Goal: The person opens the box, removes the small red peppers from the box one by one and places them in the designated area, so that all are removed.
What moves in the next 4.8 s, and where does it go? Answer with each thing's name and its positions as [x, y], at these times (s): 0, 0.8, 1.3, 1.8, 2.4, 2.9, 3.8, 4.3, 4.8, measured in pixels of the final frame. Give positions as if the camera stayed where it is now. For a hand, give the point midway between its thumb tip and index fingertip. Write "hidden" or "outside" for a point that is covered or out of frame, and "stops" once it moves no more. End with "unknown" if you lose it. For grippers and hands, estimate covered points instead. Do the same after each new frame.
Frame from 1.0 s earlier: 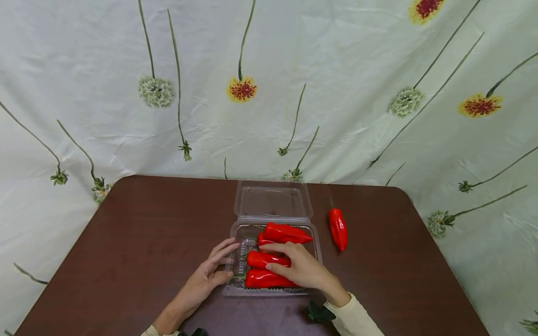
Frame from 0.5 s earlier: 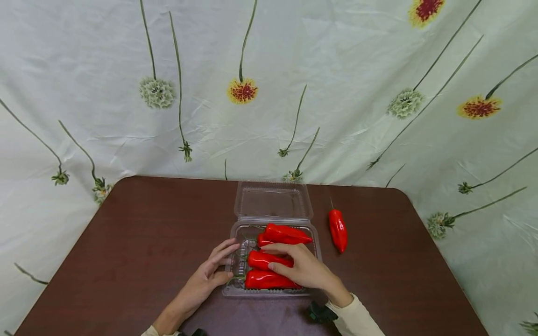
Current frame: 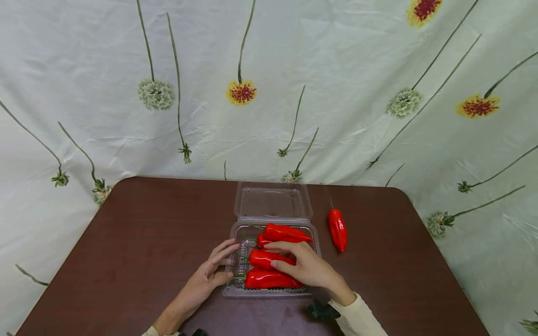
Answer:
small red pepper: [272, 260] [282, 247] [298, 234] [315, 225] [343, 218] [354, 218] [354, 227] stops
right hand: [256, 256] [269, 244] [283, 232] [302, 223] [328, 211] [337, 210] [337, 216] stops

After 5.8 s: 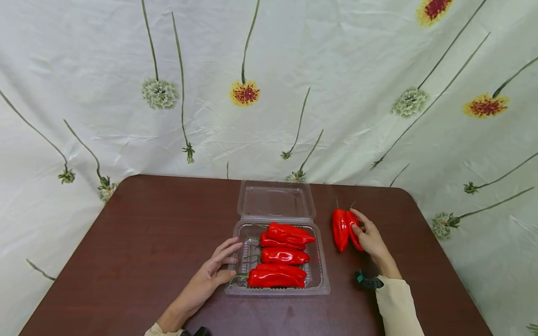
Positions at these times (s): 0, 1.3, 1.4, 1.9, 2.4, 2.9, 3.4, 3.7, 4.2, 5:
small red pepper: [275, 279] [275, 279] [275, 279] [275, 279] [275, 279] [275, 279] [275, 279] [274, 278] [277, 278] [288, 270]
right hand: [339, 217] [343, 214] [342, 214] [322, 214] [293, 231] [267, 255] [254, 273] [252, 278] [255, 279] [265, 264]

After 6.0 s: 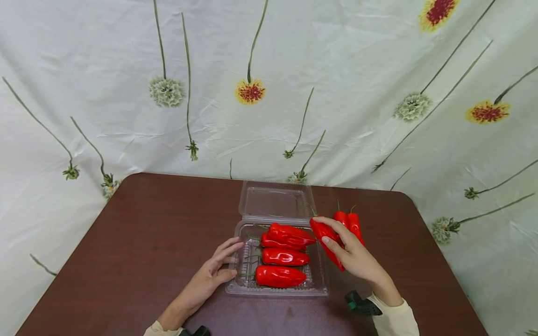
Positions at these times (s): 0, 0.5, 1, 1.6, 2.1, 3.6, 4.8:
small red pepper: [329, 241] [344, 230] [367, 224] [373, 228] [371, 232] [368, 234] [367, 235]
right hand: [307, 230] [326, 218] [353, 209] [360, 213] [359, 219] stops

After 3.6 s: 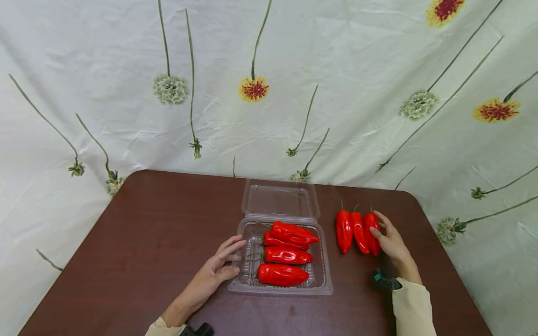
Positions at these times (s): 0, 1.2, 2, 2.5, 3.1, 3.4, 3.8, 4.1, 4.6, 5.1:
right hand: [360, 219] [363, 222] [363, 222] [366, 217] [333, 221] [309, 235] [289, 250] [277, 260] [266, 266] [260, 270]

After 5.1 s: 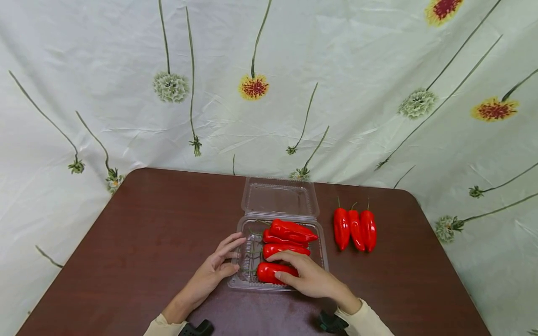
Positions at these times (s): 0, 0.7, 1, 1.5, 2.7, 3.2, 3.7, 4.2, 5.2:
small red pepper: [280, 273] [282, 276] [282, 274] [294, 254] [349, 233] [376, 228] [388, 227] [387, 230] [386, 232]
right hand: [259, 267] [259, 269] [260, 265] [276, 245] [331, 220] [362, 212] [377, 210] [377, 213] [375, 218]

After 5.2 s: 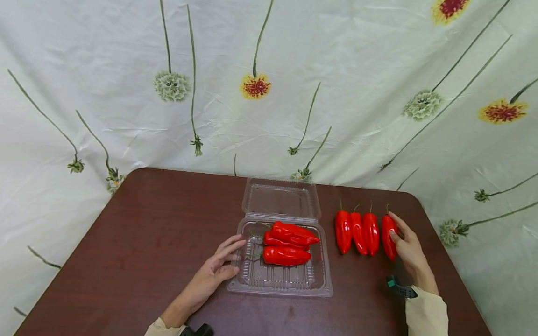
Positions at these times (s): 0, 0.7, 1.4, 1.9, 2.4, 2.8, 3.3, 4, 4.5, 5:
right hand: [378, 220] [374, 223] [376, 224] [380, 222] [371, 217] [345, 216] [328, 218] [282, 232] [273, 233] [274, 234]

